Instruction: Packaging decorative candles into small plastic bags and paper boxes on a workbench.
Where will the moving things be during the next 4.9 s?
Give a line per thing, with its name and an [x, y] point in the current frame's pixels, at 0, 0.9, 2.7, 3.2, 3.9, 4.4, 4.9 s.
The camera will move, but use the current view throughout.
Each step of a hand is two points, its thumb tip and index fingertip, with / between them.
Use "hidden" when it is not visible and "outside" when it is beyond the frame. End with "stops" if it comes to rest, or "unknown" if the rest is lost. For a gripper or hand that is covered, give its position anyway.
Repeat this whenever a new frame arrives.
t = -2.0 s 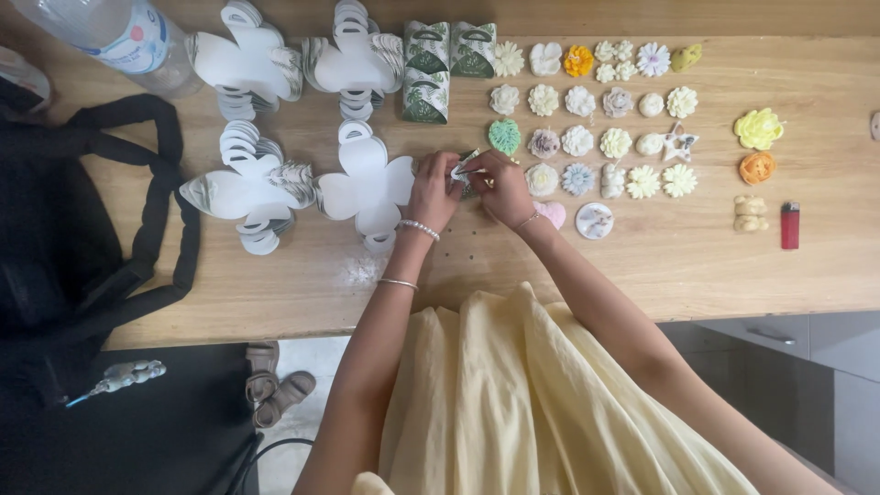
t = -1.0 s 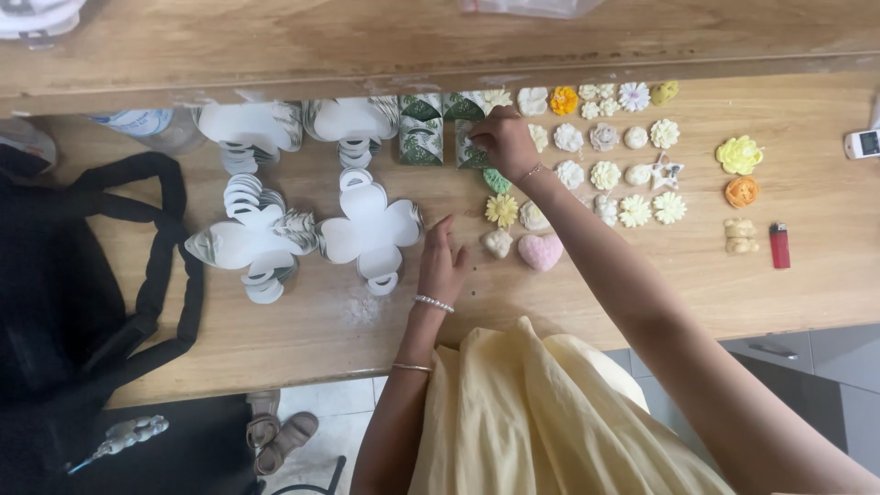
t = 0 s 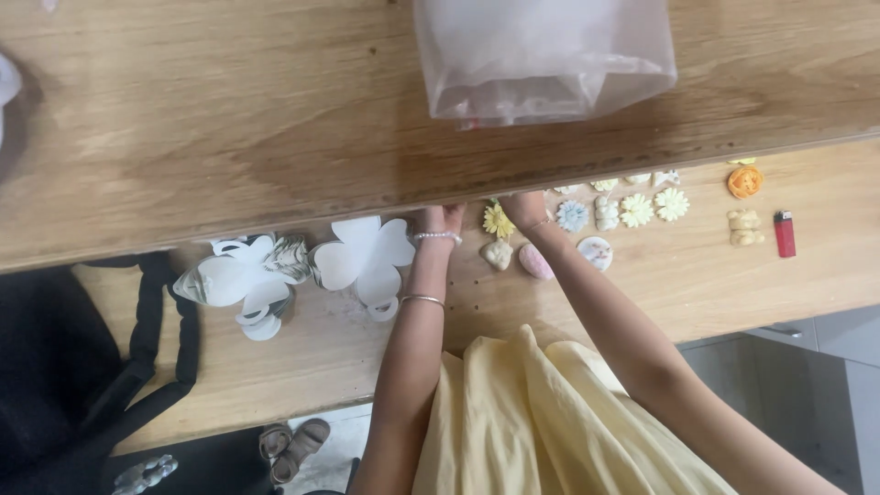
small printed plastic bag: hidden hidden outside outside outside [739, 311] [615, 327]
left hand: [439, 179]/[444, 177] [449, 228]/[415, 207] unknown
right hand: [493, 181]/[495, 171] [519, 269]/[513, 262] outside outside outside [760, 337]/[774, 316] [610, 415]/[630, 361]

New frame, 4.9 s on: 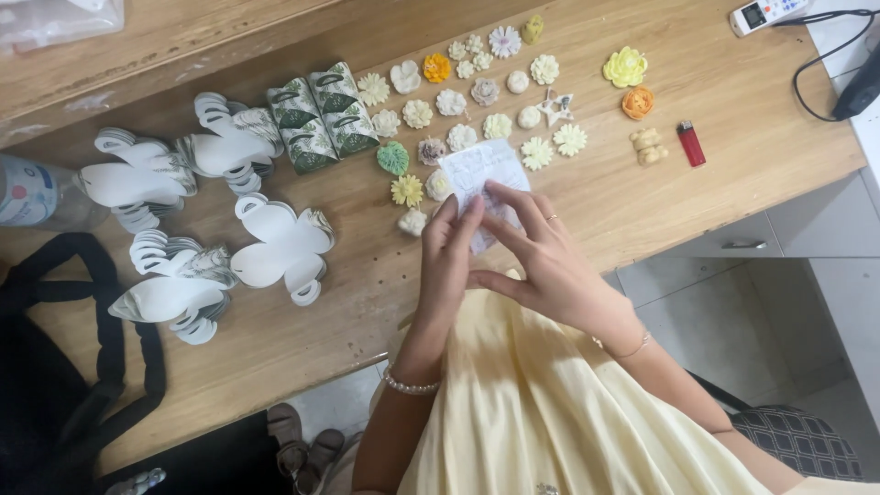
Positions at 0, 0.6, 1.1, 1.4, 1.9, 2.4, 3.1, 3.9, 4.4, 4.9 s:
small printed plastic bag: [484, 187] [484, 279] [501, 276] [511, 259] [470, 223] [483, 233] [467, 194] [531, 255] [510, 248] [508, 233]
left hand: [479, 206]/[488, 189] [500, 289]/[498, 261] [471, 278]/[471, 231] [477, 256]/[485, 230] [514, 232]/[496, 216] [475, 217]/[455, 203] [504, 211]/[483, 174] [549, 279]/[523, 192] [530, 272]/[499, 207] [525, 254]/[487, 197]
right hand: [485, 259]/[482, 201] [490, 261]/[488, 244] [535, 224]/[531, 223] [528, 218]/[528, 216] [508, 194]/[509, 191] [472, 201]/[466, 176] [510, 197]/[501, 180] [547, 251]/[518, 229] [553, 243]/[520, 225] [617, 142]/[615, 131]

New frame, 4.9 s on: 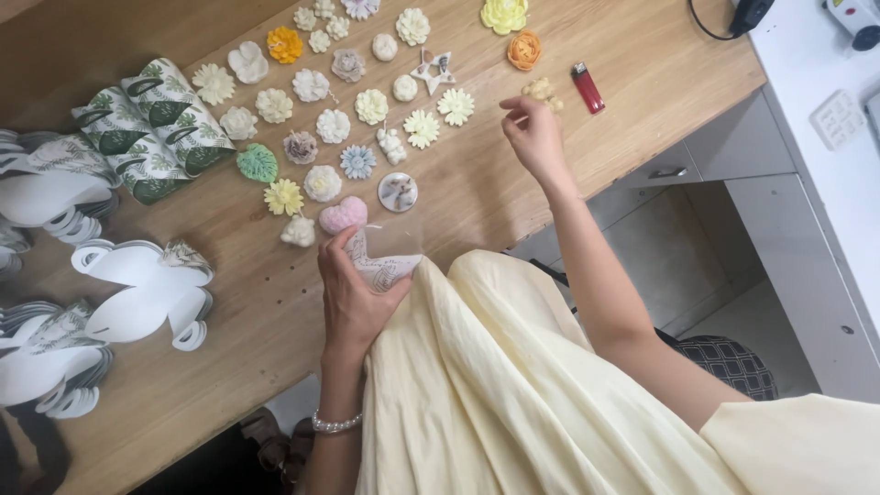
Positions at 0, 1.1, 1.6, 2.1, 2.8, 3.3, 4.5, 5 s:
small printed plastic bag: [384, 261] [407, 218] [384, 197] [365, 233] [366, 240] [396, 255] [400, 256] [408, 247]
cream daisy candle: [455, 106] [484, 115] [468, 235] [409, 236] [411, 231] [432, 262] [387, 246] [395, 238]
left hand: [408, 278]/[351, 228] [435, 238]/[366, 186] [377, 205]/[337, 178] [336, 228]/[334, 223] [262, 281]/[217, 224] [350, 251]/[353, 203] [387, 266]/[388, 236] [394, 254]/[389, 225]
right hand: [503, 122]/[500, 109] [480, 129]/[496, 98] [484, 238]/[472, 212] [428, 231]/[408, 225] [431, 229]/[427, 230] [438, 245]/[436, 235] [416, 258]/[417, 235] [439, 246]/[433, 230]

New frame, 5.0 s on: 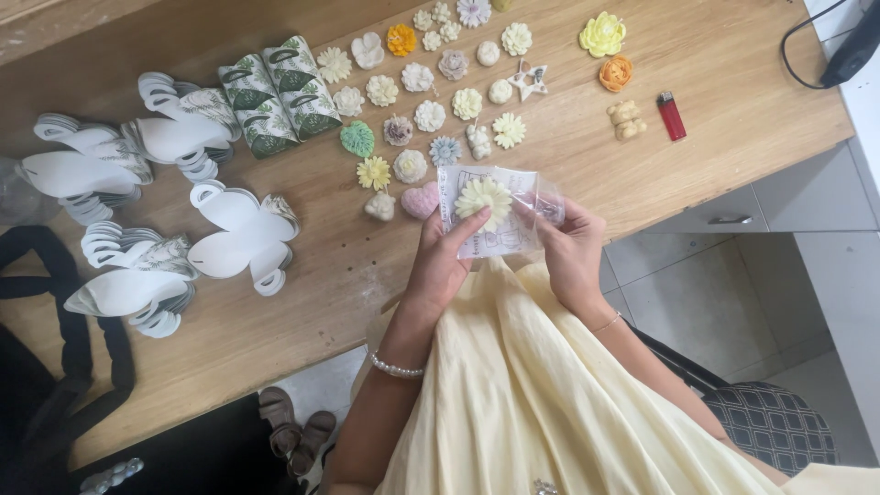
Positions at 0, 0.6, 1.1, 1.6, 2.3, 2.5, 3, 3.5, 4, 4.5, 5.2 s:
small printed plastic bag: [495, 212] [469, 183] [507, 195] [493, 189] [442, 210] [445, 224] [450, 232] [459, 246] [457, 239] [422, 270] [360, 252]
cream daisy candle: [484, 202] [454, 188] [508, 210] [491, 202] [453, 233] [444, 241] [449, 245] [456, 258] [459, 239] [419, 274] [356, 254]
left hand: [483, 214]/[479, 191] [455, 178]/[460, 161] [472, 192]/[469, 175] [479, 188]/[429, 134] [434, 204]/[417, 207] [432, 216]/[411, 198] [444, 245]/[400, 168] [455, 262]/[453, 219] [466, 248]/[452, 219] [419, 261]/[394, 241] [197, 256]/[182, 257]
right hand: [526, 213]/[521, 199] [575, 164]/[549, 143] [528, 167]/[525, 160] [522, 178]/[544, 119] [482, 187]/[481, 187] [478, 183]/[474, 185] [474, 206]/[467, 193] [487, 206]/[475, 196] [465, 258]/[457, 205] [424, 274]/[411, 245] [363, 256]/[357, 226]

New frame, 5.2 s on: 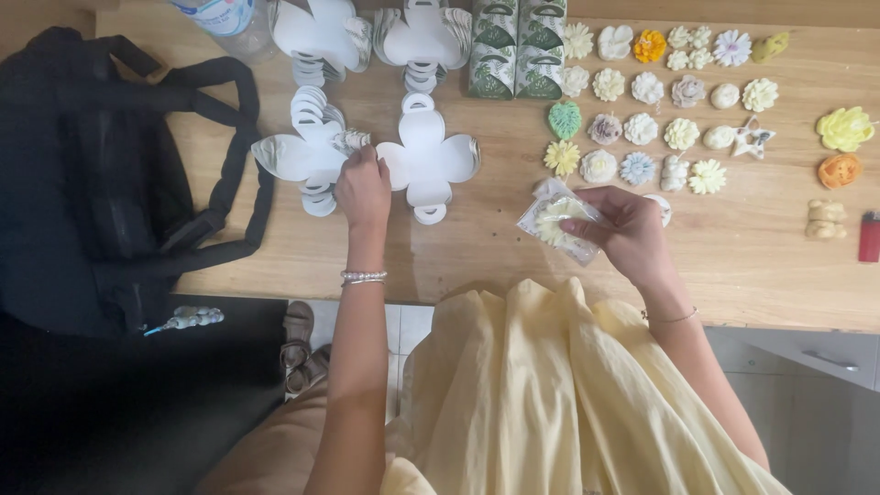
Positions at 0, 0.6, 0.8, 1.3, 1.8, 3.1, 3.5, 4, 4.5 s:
petal-flap paper box, white inside with leaf print: [426, 159] [409, 138] [438, 97] [632, 212] [628, 234] [637, 244] [629, 250] [624, 239] [639, 239]
small printed plastic bag: [564, 221] [583, 226] [606, 226] [659, 225] [633, 236] [651, 239] [648, 252] hidden hidden
cream daisy candle: [560, 221] [581, 226] [601, 225] [655, 223] [630, 235] [650, 238] [648, 252] hidden hidden
left hand: [383, 162]/[371, 157] [359, 125]/[361, 143] [372, 106]/[372, 130] [583, 186]/[564, 208] [600, 218]/[589, 232] [629, 238]/[607, 223] [628, 238]/[612, 220] [623, 236]/[607, 220] [636, 244]/[631, 220]
right hand: [568, 226]/[572, 197] [589, 230]/[593, 200] [614, 231]/[621, 201] [667, 231]/[668, 200] [636, 237]/[643, 220] [673, 228]/[676, 206] [666, 269]/[665, 236] [652, 249]/[658, 232] [660, 247]/[666, 241]

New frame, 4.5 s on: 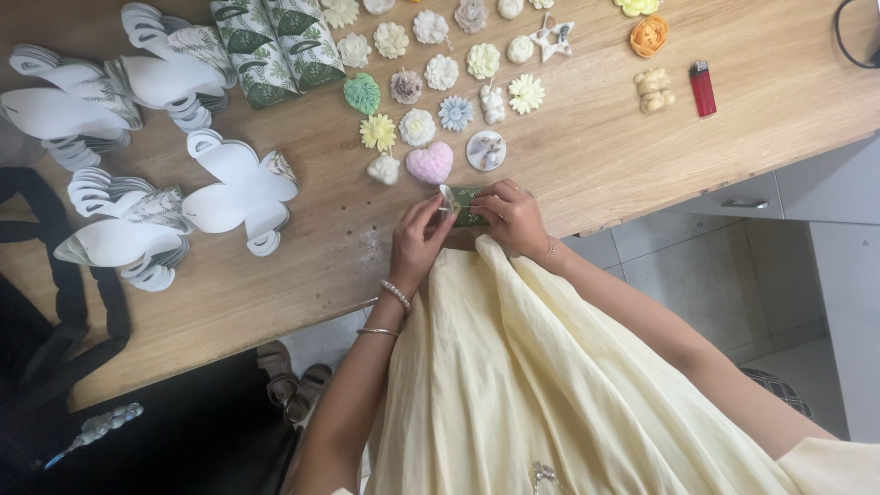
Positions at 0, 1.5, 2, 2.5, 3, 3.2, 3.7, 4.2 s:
petal-flap paper box, white inside with leaf print: [465, 206] [483, 201] [479, 203] [478, 205] [489, 207] [486, 204] stops
left hand: [451, 218]/[441, 195] [468, 215]/[470, 209] [466, 210]/[467, 206] [465, 213]/[466, 207] [473, 213]/[465, 206] [475, 208]/[468, 205] [474, 211]/[476, 205] [475, 210]/[477, 203]
right hand: [476, 213]/[476, 206] [491, 204]/[491, 207] [489, 212]/[486, 199] [488, 216]/[479, 203] [521, 206]/[536, 184] [521, 198]/[525, 194] [488, 206]/[489, 198] [489, 214]/[489, 203]

